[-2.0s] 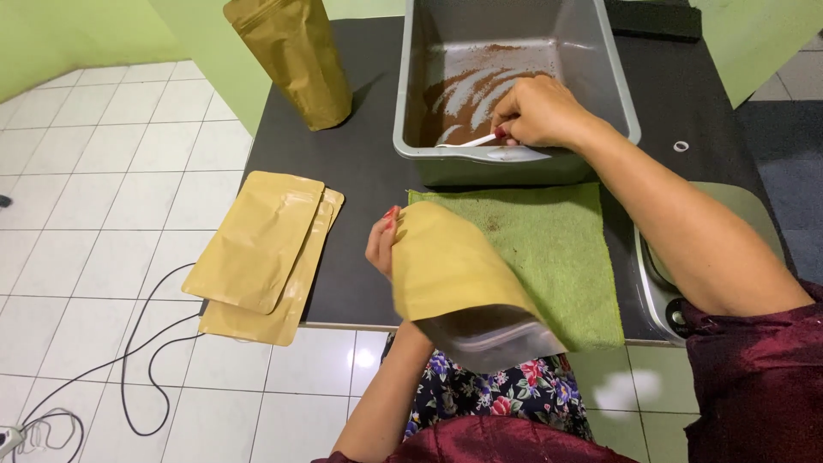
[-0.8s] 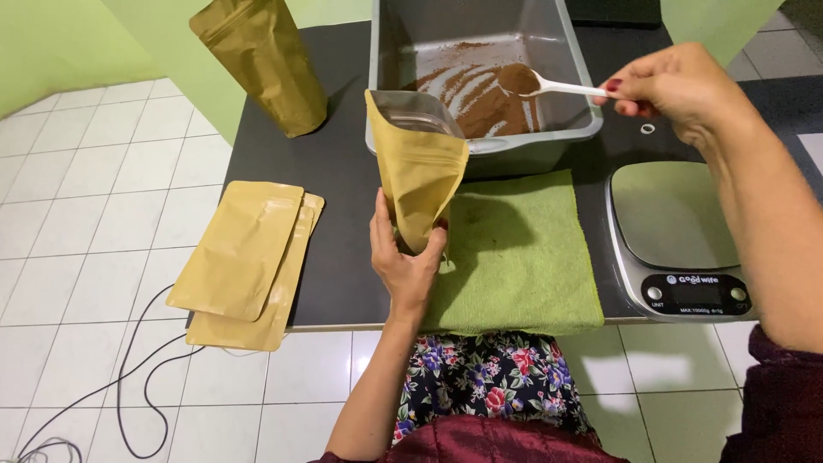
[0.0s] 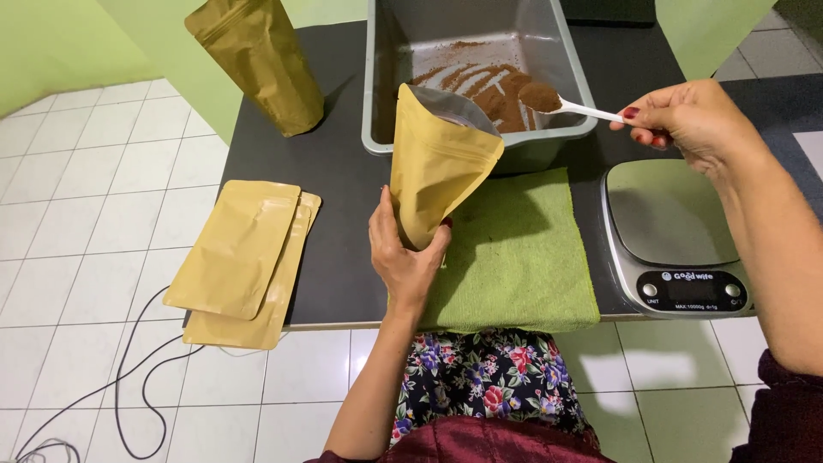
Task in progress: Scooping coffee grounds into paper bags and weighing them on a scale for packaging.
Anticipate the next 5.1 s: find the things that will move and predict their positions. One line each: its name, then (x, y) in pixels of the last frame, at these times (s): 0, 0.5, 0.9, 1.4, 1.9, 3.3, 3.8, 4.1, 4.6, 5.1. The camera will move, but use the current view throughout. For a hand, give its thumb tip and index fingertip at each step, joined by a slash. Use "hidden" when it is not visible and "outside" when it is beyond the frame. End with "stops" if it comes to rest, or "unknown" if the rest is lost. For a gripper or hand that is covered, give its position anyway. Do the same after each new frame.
open kraft paper pouch: (437, 161) (438, 158) (437, 162) (452, 161) (436, 171) (723, 155) (722, 168) (719, 174) stops
white plastic spoon: (579, 109) (570, 64) (505, 101) (606, 124) (508, 149) (492, 225) (499, 227) (510, 206) (479, 233) (482, 232)
left hand: (441, 227)/(385, 187) (442, 225)/(385, 187) (443, 226)/(385, 188) (468, 232)/(389, 186) (454, 237)/(393, 195) (657, 184)/(663, 180) (641, 206)/(646, 182) (524, 240)/(518, 234) (514, 253)/(522, 247) (514, 253)/(523, 247)
right hand: (626, 119)/(618, 121) (628, 71)/(620, 78) (565, 95)/(562, 111) (676, 160)/(665, 172) (519, 205)/(510, 208) (539, 251)/(541, 270) (546, 250)/(544, 268) (546, 244)/(538, 251) (523, 256)/(516, 263) (526, 253)/(519, 261)

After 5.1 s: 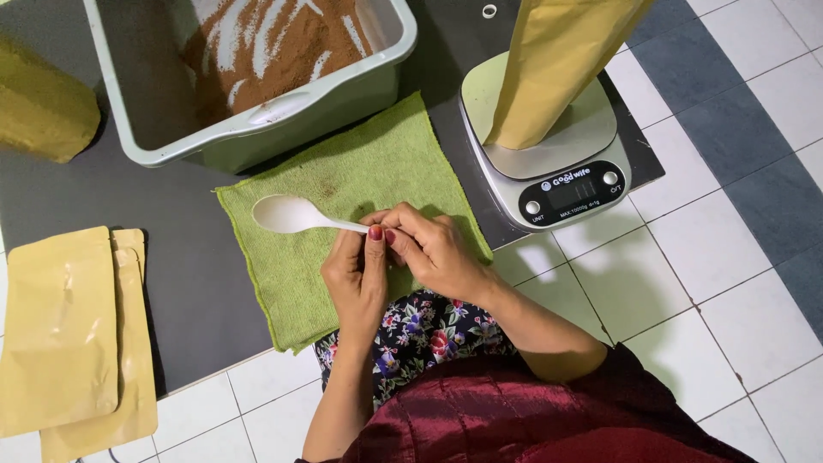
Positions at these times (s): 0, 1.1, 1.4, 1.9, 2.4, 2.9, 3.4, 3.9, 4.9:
open kraft paper pouch: (559, 62) (559, 62) (563, 60) (359, 75) (267, 223) (278, 199) (276, 196) (279, 183) (248, 153)
white plastic spoon: (327, 221) (358, 174) (358, 175) (377, 194) (337, 18) (320, 69) (262, 92) outside outside
left hand: (374, 230)/(386, 216) (502, 118)/(488, 73) (508, 104)/(509, 99) (321, 181)/(324, 182) (230, 283)/(236, 285) (234, 265)/(239, 251) (233, 258)/(241, 254) (248, 249)/(258, 264) (242, 231)/(248, 256)
right hand: (383, 230)/(379, 241) (414, 209)/(403, 207) (417, 210)/(407, 210) (414, 221)/(404, 215) outside (326, 38)/(326, 49) (291, 65)/(290, 86) outside outside

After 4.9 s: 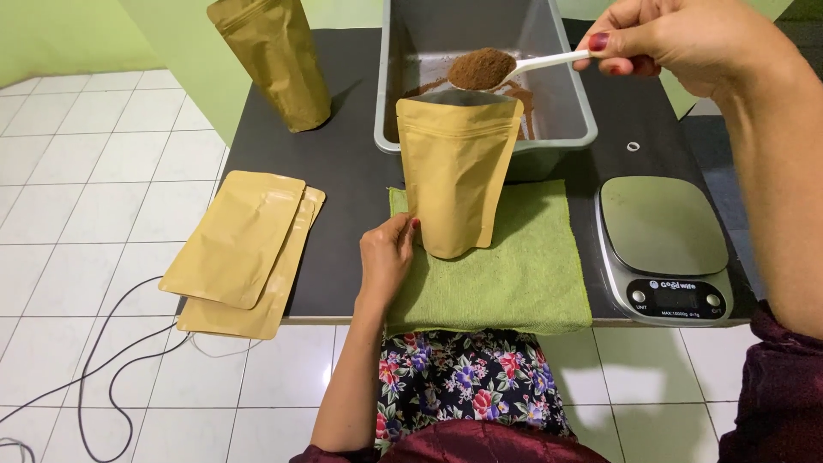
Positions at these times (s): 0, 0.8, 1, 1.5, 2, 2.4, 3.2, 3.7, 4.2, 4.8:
open kraft paper pouch: (457, 170) (457, 174) (463, 180) (474, 150) (738, 179) (742, 192) (729, 189) stops
white plastic spoon: (534, 62) (503, 100) (512, 106) (534, 240) (506, 241) (501, 244) (509, 238) (512, 238) (515, 239) (508, 238)
left hand: (412, 221)/(406, 241) (413, 224)/(411, 238) (415, 226)/(417, 225) (423, 215)/(426, 215) (624, 200)/(632, 198) (636, 206)/(648, 211) (615, 256)/(614, 253) (603, 262)/(598, 278) (607, 261)/(601, 280) (578, 262)/(589, 255)
right hand: (589, 37)/(580, 66) (567, 71)/(544, 83) (632, 92)/(580, 92) (566, 267)/(556, 265) (542, 277)/(542, 285) (536, 289)/(537, 303) (542, 275)/(547, 292) (541, 271)/(551, 281) (542, 270)/(552, 279) (539, 279)/(536, 275)

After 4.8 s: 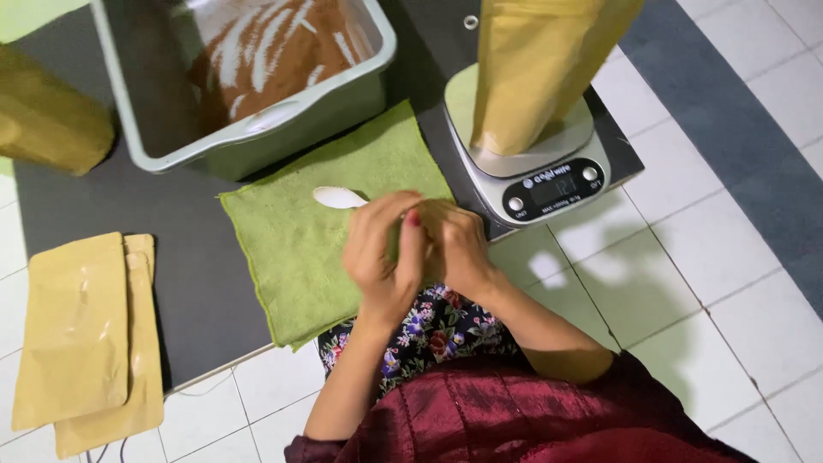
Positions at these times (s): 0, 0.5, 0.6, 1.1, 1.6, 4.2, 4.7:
open kraft paper pouch: (547, 64) (547, 64) (547, 64) (547, 64) (547, 64) (280, 151) (227, 169)
white plastic spoon: (358, 201) (225, 73) (238, 64) (228, 119) (240, 123) hidden hidden
left hand: (412, 214)/(419, 201) (306, 259)/(309, 246) (313, 258)/(316, 244) (306, 268)/(311, 254) (308, 266)/(312, 253) (237, 198)/(237, 191) (323, 163)/(111, 231)
right hand: (408, 229)/(405, 226) (310, 84)/(300, 91) (299, 47)/(291, 50) (253, 96)/(247, 96) (247, 104)/(254, 123) unknown

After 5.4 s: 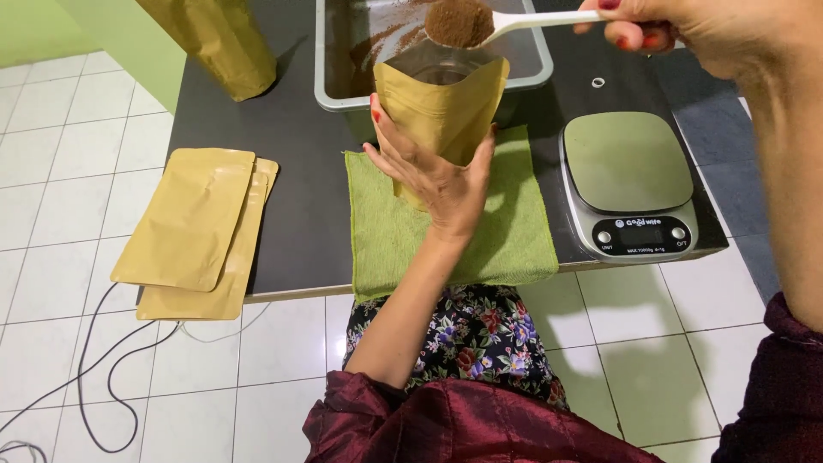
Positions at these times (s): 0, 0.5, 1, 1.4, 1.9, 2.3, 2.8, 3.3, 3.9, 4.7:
open kraft paper pouch: (440, 113) (442, 115) (440, 130) (448, 113) (660, 122) (693, 134) (695, 126) stops
white plastic spoon: (514, 21) (489, 45) (574, 165) (505, 215) (522, 225) (510, 211) (512, 215) (513, 212) (526, 146) (384, 34)
left hand: (491, 133)/(383, 120) (497, 133)/(384, 117) (401, 169)/(389, 137) (410, 134)/(404, 139) (619, 115)/(624, 117) (651, 130)/(651, 133) (490, 211)/(492, 200) (487, 221)/(486, 216) (479, 225)/(482, 218) (466, 222)/(471, 217)
right hand: (598, 2)/(589, 24) (593, 24)/(560, 33) (634, 201)/(610, 189) (529, 248)/(525, 242) (542, 246)/(535, 242) (547, 259)/(539, 252) (536, 245)/(527, 238) (533, 237)/(529, 234) (571, 177)/(562, 170) (419, 31)/(407, 31)

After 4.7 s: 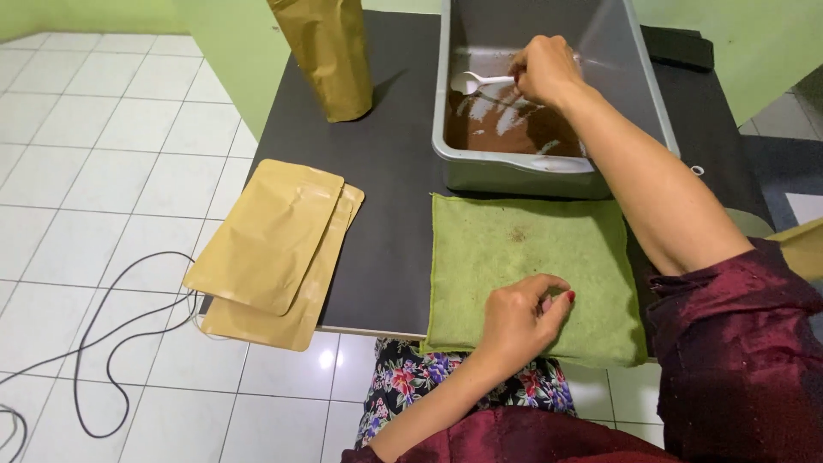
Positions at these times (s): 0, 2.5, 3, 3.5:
open kraft paper pouch: (800, 251) (800, 251) outside outside
left hand: (567, 294)/(568, 287) outside outside (801, 263)/(804, 241)

